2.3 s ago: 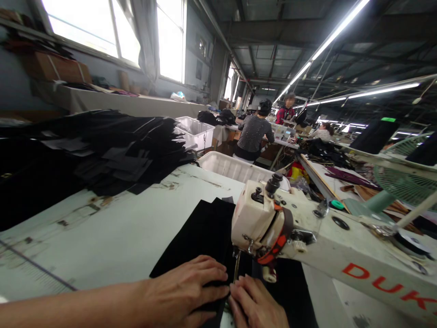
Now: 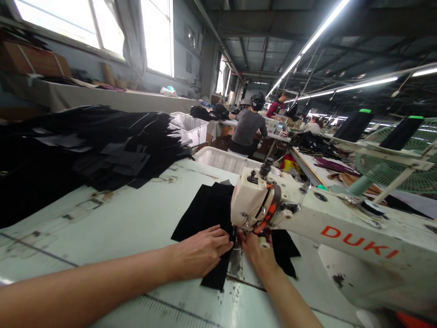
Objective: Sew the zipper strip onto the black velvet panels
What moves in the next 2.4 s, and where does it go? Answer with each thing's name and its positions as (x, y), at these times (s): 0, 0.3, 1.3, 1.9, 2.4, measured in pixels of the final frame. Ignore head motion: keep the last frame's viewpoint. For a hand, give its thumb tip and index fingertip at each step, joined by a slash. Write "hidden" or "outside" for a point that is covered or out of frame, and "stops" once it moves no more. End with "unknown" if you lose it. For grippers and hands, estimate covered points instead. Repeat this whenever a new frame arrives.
left hand: (222, 260)/(235, 250) (223, 259)/(235, 250) (222, 258)/(235, 250) (225, 251)/(237, 240) (223, 252)/(234, 240)
right hand: (244, 231)/(239, 229) (246, 246)/(239, 238) (245, 254)/(234, 244) (240, 251)/(235, 238) (247, 248)/(246, 241)

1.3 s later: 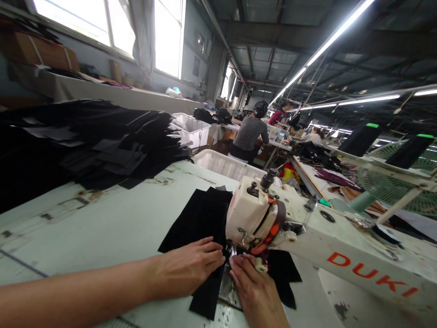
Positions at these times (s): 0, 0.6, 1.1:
left hand: (213, 276)/(229, 267) (217, 268)/(231, 256) (215, 269)/(228, 255)
right hand: (238, 272)/(227, 260) (234, 269)/(229, 252) (241, 265)/(241, 257)

